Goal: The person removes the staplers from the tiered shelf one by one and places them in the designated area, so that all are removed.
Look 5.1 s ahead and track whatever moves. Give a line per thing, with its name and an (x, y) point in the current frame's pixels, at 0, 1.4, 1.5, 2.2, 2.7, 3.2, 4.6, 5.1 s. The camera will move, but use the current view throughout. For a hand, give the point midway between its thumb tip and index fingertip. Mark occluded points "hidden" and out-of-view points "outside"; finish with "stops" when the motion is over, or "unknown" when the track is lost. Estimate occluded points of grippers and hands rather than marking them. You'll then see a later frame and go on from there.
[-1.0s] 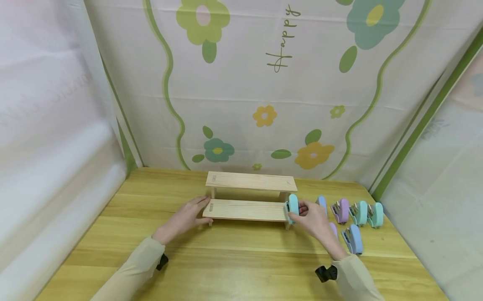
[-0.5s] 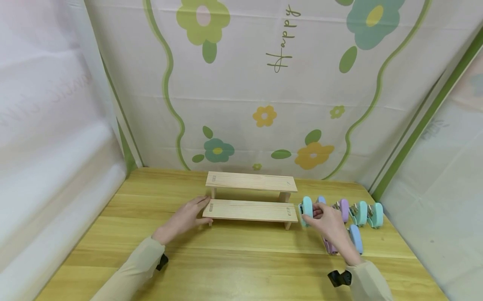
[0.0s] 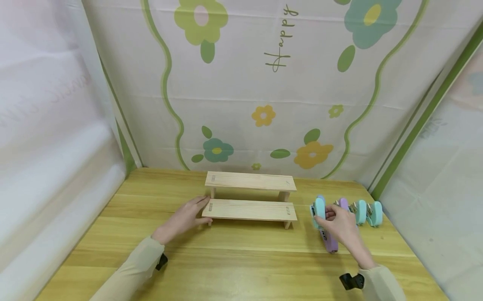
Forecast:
mint green mini stapler: (318, 212) (356, 219) (359, 220) (370, 224) (374, 229) (375, 234) (372, 239) (372, 238)
right hand: (321, 218) (361, 223) (364, 224) (375, 228) (379, 233) (380, 237) (377, 244) (377, 243)

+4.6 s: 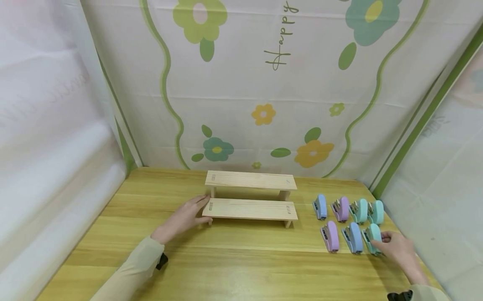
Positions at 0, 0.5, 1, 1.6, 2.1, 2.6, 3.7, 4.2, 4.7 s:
right hand: (378, 244) (378, 242) (378, 242) (378, 242) (379, 241) (379, 241) (389, 232) (372, 225) (345, 225)

